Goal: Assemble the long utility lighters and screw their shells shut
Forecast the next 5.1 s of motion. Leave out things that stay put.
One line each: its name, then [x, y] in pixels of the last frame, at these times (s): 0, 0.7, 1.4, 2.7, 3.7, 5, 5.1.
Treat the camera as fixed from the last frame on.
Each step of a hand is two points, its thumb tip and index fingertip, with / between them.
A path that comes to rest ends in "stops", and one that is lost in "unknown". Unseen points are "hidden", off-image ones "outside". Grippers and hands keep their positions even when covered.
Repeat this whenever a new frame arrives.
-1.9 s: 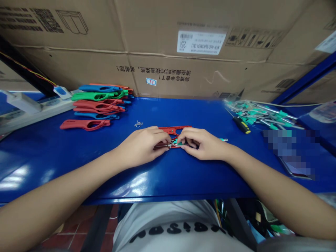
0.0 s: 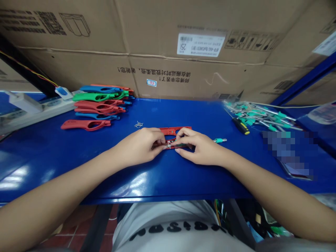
red lighter shell half: [170, 131] [170, 131] [170, 131] [170, 131] [170, 131] [172, 138] [172, 139]
left hand: [165, 146]/[164, 148] [165, 146]/[166, 147] [167, 144]/[170, 138] [172, 150]/[179, 150] [170, 151]/[178, 150] [167, 145]/[171, 137] [166, 147]/[169, 140]
right hand: [178, 151]/[172, 149] [183, 145]/[179, 145] [188, 144]/[183, 144] [184, 144]/[184, 147] [183, 144]/[182, 148] [181, 142]/[177, 133] [181, 144]/[176, 135]

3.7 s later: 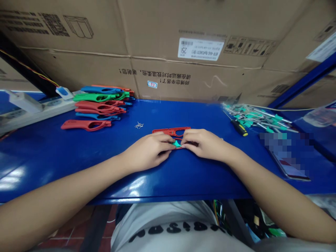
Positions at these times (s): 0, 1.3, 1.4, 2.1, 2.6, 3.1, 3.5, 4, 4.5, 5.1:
red long utility lighter: [178, 146] [177, 146] [177, 145] [177, 145] [176, 140] [179, 132] [179, 131] [177, 139] [175, 142] [177, 137]
red lighter shell half: [171, 132] [173, 138] [172, 140] [171, 144] [171, 139] hidden hidden hidden hidden hidden
left hand: [171, 151]/[178, 151] [168, 146]/[171, 137] [167, 148]/[169, 141] [164, 149]/[166, 145] [167, 143]/[163, 141] [166, 136]/[164, 133] [164, 136]/[167, 125] [166, 146]/[171, 132] [169, 151]/[170, 143] [169, 144]/[170, 139]
right hand: [183, 145]/[182, 148] [181, 143]/[177, 133] [181, 145]/[176, 136] [179, 149]/[175, 139] [181, 142]/[182, 141] [186, 136]/[192, 134] [190, 132]/[190, 132] [186, 134]/[187, 140] [183, 142]/[178, 142] [186, 138]/[185, 138]

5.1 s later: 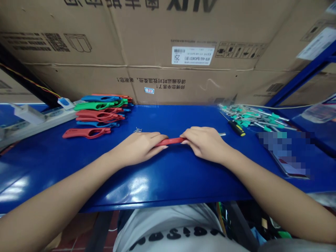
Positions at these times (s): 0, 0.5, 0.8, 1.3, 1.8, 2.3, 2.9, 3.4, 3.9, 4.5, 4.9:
red long utility lighter: [174, 141] [166, 139] [165, 137] [163, 152] [167, 141] [168, 147] [170, 153] [171, 152] [171, 147] [170, 153] [170, 154]
left hand: [167, 148]/[167, 142] [166, 143]/[169, 137] [164, 142]/[167, 136] [172, 142]/[175, 155] [170, 143]/[172, 147] [172, 149]/[171, 154] [168, 155]/[161, 157] [169, 155]/[162, 158] [170, 152]/[164, 151] [166, 156]/[164, 154] [166, 157]/[164, 156]
right hand: [183, 141]/[183, 141] [187, 136]/[185, 125] [190, 133]/[189, 132] [182, 142]/[177, 141] [181, 143]/[176, 135] [180, 146]/[177, 145] [177, 153]/[176, 154] [181, 150]/[179, 156] [178, 148]/[178, 148] [179, 153]/[182, 155] [178, 153]/[181, 155]

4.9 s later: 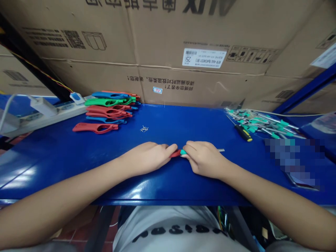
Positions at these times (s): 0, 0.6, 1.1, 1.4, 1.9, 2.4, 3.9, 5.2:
red long utility lighter: [176, 153] [175, 150] [174, 146] [175, 146] [184, 139] [185, 140] [182, 153] [198, 153]
black and yellow screwdriver: [243, 132] [243, 132] [243, 132] [243, 132] [243, 132] hidden [161, 128] [202, 116]
small silver screw: hidden hidden hidden hidden hidden hidden [141, 132] [173, 140]
left hand: [172, 156]/[169, 155] [173, 154]/[169, 153] [163, 148]/[159, 148] [163, 148]/[159, 149] [167, 144]/[169, 136] [167, 144]/[174, 137] [175, 159]/[183, 153] [178, 143]/[178, 143]
right hand: [184, 153]/[187, 156] [183, 151]/[185, 153] [188, 147]/[188, 147] [189, 147]/[190, 148] [200, 138]/[204, 134] unknown

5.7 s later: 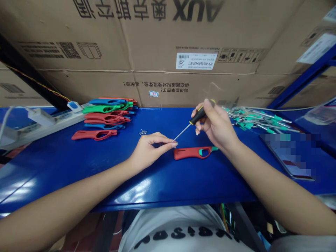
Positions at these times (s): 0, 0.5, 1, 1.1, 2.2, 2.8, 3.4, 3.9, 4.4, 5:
black and yellow screwdriver: [196, 118] [197, 122] [192, 128] [192, 129] [189, 136] [189, 132] [193, 134] [190, 134] [191, 132] [193, 133]
small silver screw: [173, 142] [176, 148] [178, 152] [179, 152] [178, 152] [178, 151] [179, 151] stops
left hand: [177, 145]/[177, 144] [179, 152]/[179, 152] [181, 160]/[184, 147] [180, 161]/[184, 147] [178, 160]/[182, 152] [179, 160]/[180, 154] [180, 160]/[180, 155] [179, 161]/[181, 154] [178, 161]/[182, 153] [178, 161]/[185, 153]
right hand: [206, 97]/[198, 111] [185, 132]/[193, 102] [183, 140]/[182, 108] [183, 140]/[181, 110] [185, 144]/[176, 121] [183, 138]/[179, 106] [186, 135]/[181, 120] [191, 132]/[179, 119] [189, 129]/[179, 115] [193, 126]/[183, 121]

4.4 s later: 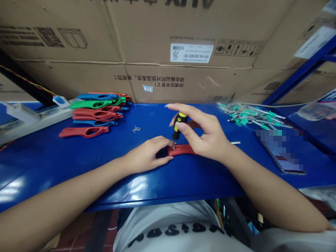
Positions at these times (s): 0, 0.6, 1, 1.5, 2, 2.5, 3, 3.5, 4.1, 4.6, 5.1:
red long utility lighter: [188, 149] [189, 149] [189, 149] [188, 149] [189, 150] [188, 149] [189, 150] [189, 149] [190, 149] [183, 149] [178, 149]
right hand: [180, 125]/[171, 110] [185, 122]/[175, 116] [184, 120]/[171, 108] [178, 129]/[169, 110] [179, 124]/[170, 107] [180, 126]/[168, 113] [178, 124]/[168, 110] [182, 120]/[166, 110] [182, 123]/[169, 120] [172, 135]/[166, 126] [168, 130]/[165, 118]

